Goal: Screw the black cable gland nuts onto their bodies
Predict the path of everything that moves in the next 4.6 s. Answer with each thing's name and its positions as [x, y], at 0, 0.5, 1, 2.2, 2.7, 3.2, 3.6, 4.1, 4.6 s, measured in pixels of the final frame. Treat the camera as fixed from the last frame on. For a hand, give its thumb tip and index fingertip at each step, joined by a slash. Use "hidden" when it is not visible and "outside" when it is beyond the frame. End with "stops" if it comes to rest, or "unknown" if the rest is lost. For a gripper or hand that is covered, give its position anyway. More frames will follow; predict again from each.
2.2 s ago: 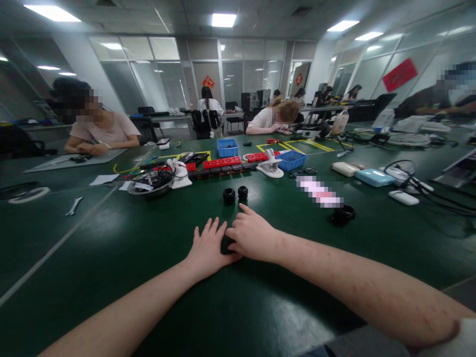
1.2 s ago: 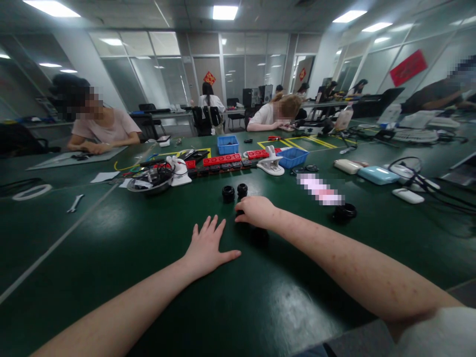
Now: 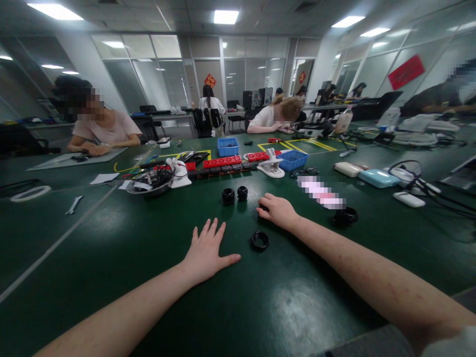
black cable gland body: [263, 208] [276, 216] [290, 230] [375, 248] [377, 224] [366, 212] stops
right hand: [258, 209]/[261, 207] [271, 215]/[273, 214] [284, 228]/[284, 227] [359, 244]/[366, 241] [365, 223]/[365, 216] [356, 208]/[356, 201] [357, 208]/[356, 198] [346, 206]/[346, 194] [235, 240]/[229, 219]

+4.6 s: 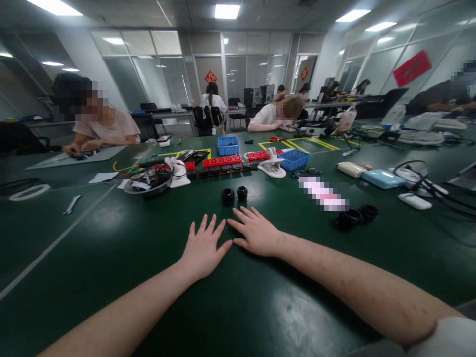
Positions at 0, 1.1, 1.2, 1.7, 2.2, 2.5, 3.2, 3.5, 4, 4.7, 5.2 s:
black ring-shaped gland nut: hidden [263, 212] [265, 214] [294, 226] [324, 248] [354, 257] [398, 226] [409, 198] [386, 205] hidden hidden
right hand: [234, 243]/[228, 221] [257, 218]/[257, 209] [261, 218]/[260, 209] [290, 230]/[287, 221] [317, 250]/[313, 240] [344, 259]/[342, 246] [377, 220]/[389, 225] [382, 194]/[415, 190] [366, 198]/[382, 196] [373, 199]/[383, 191] [382, 199]/[383, 191]

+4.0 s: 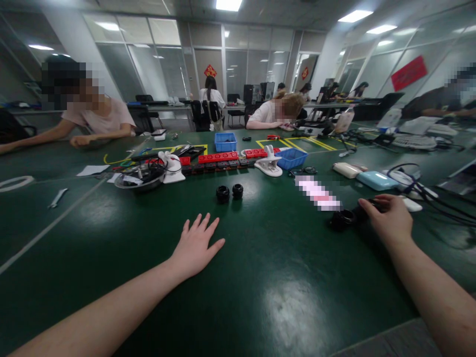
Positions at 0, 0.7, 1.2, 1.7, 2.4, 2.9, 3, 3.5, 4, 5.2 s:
black cable gland with nut: [222, 194] [222, 194] [222, 193] [222, 192] [202, 214] [202, 233] [206, 240] [228, 250] [236, 252] [235, 238]
right hand: [361, 199]/[375, 197] [367, 201]/[377, 193] [376, 201]/[377, 193] [386, 200]/[378, 193] [392, 200]/[385, 196] [394, 200]/[385, 197] unknown

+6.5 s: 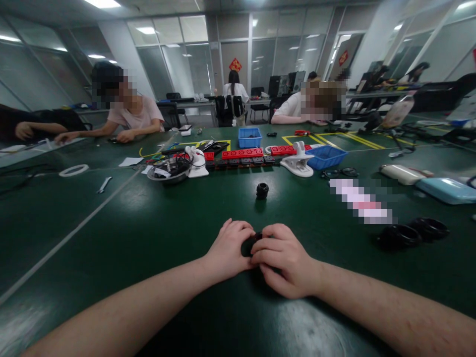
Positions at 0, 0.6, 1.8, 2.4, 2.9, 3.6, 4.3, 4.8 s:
right hand: [265, 265]/[255, 268] [264, 230]/[274, 241] [263, 254]/[253, 247] [258, 249]/[257, 237] [263, 254]/[254, 261] [257, 249]/[256, 230] [265, 258]/[248, 258] [260, 250]/[251, 230]

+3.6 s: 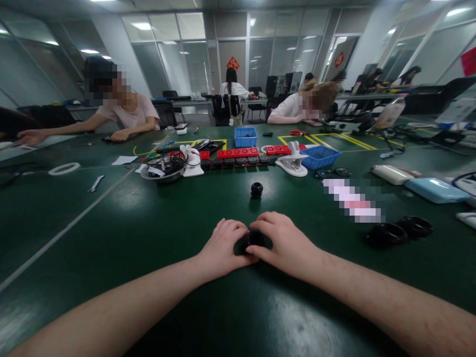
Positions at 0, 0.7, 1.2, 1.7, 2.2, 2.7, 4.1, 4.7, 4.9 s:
right hand: [249, 247]/[249, 229] [257, 256]/[239, 257] [251, 249]/[243, 229] [253, 251]/[244, 241] [263, 254]/[247, 250] [265, 256]/[243, 248] [258, 261]/[244, 265] [249, 254]/[251, 235] [253, 255]/[246, 237]

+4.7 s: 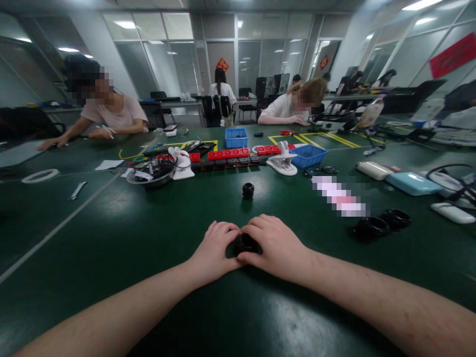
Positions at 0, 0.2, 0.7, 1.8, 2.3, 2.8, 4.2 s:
right hand: [241, 256]/[243, 236] [245, 256]/[238, 239] [254, 258]/[235, 258] [240, 255]/[240, 238] [250, 260]/[239, 266] [249, 260]/[229, 250] [249, 259]/[236, 259]

